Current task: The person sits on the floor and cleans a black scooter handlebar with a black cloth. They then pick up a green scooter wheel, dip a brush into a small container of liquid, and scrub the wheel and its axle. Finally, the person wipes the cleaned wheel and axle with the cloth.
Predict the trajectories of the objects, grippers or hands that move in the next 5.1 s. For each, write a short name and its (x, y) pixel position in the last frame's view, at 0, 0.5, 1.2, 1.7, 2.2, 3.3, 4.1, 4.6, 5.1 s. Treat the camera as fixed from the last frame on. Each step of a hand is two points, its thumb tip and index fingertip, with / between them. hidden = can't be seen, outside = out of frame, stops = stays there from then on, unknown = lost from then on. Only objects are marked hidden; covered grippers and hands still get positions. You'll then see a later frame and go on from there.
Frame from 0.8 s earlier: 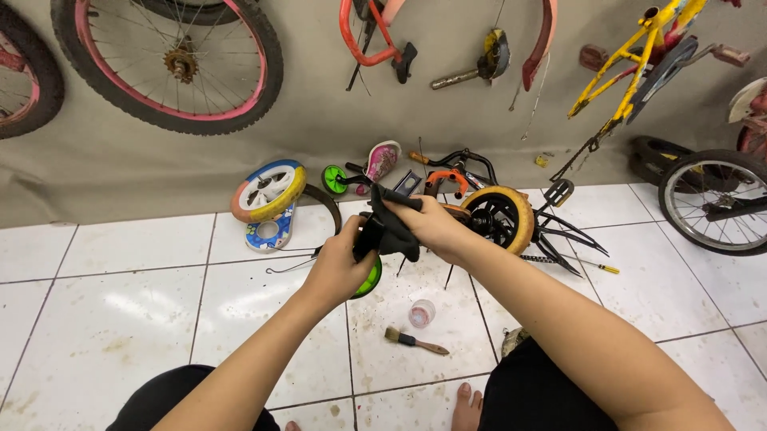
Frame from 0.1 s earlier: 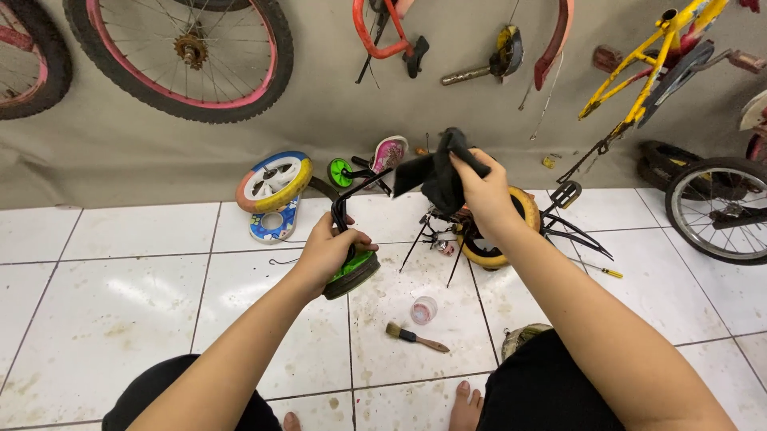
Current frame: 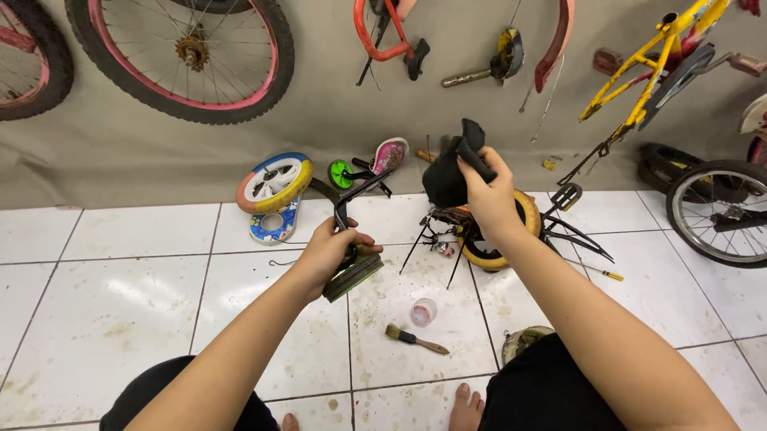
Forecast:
green training wheel with black bracket: (351, 261) (357, 285) (352, 269) (362, 279) (385, 274) (427, 271) (384, 285) (366, 273) (362, 294)
black cloth: (451, 171) (359, 235) (408, 229) (382, 227) (367, 229) (389, 228) (380, 228) (416, 227) (377, 239)
left hand: (360, 239)/(357, 227) (375, 251)/(378, 228) (360, 246)/(357, 216) (365, 254)/(366, 211) (396, 252)/(341, 214) (362, 218)/(349, 229) (394, 261)/(374, 241) (374, 239)/(361, 228) (379, 272)/(378, 256)
right hand: (463, 153)/(459, 167) (381, 252)/(359, 232) (411, 210)/(405, 198) (386, 230)/(376, 228) (374, 231)/(386, 215) (400, 221)/(387, 174) (385, 225)/(384, 194) (421, 207)/(408, 183) (380, 228)/(374, 217)

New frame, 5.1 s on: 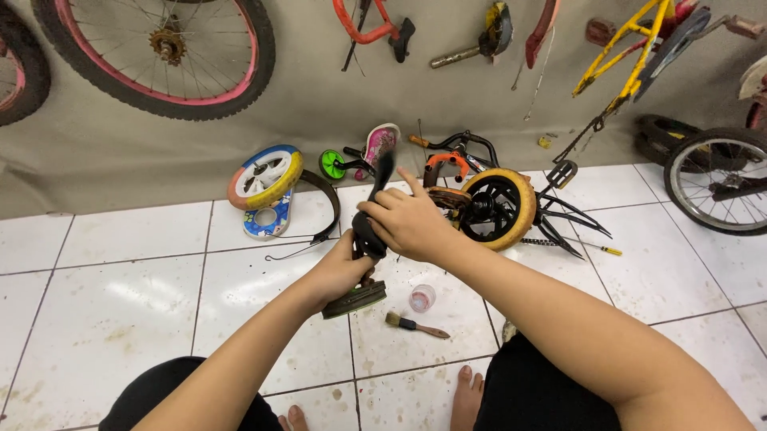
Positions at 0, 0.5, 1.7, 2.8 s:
green training wheel with black bracket: (357, 285) (336, 305) (303, 232) (312, 239)
black cloth: (369, 230) (393, 267) (415, 232) (391, 270)
left hand: (374, 262)/(373, 247) (359, 280)/(354, 247) (344, 232)/(353, 190) (384, 290)/(377, 204)
right hand: (371, 218)/(365, 207) (370, 230)/(390, 261) (399, 189)/(421, 211) (389, 268)/(380, 265)

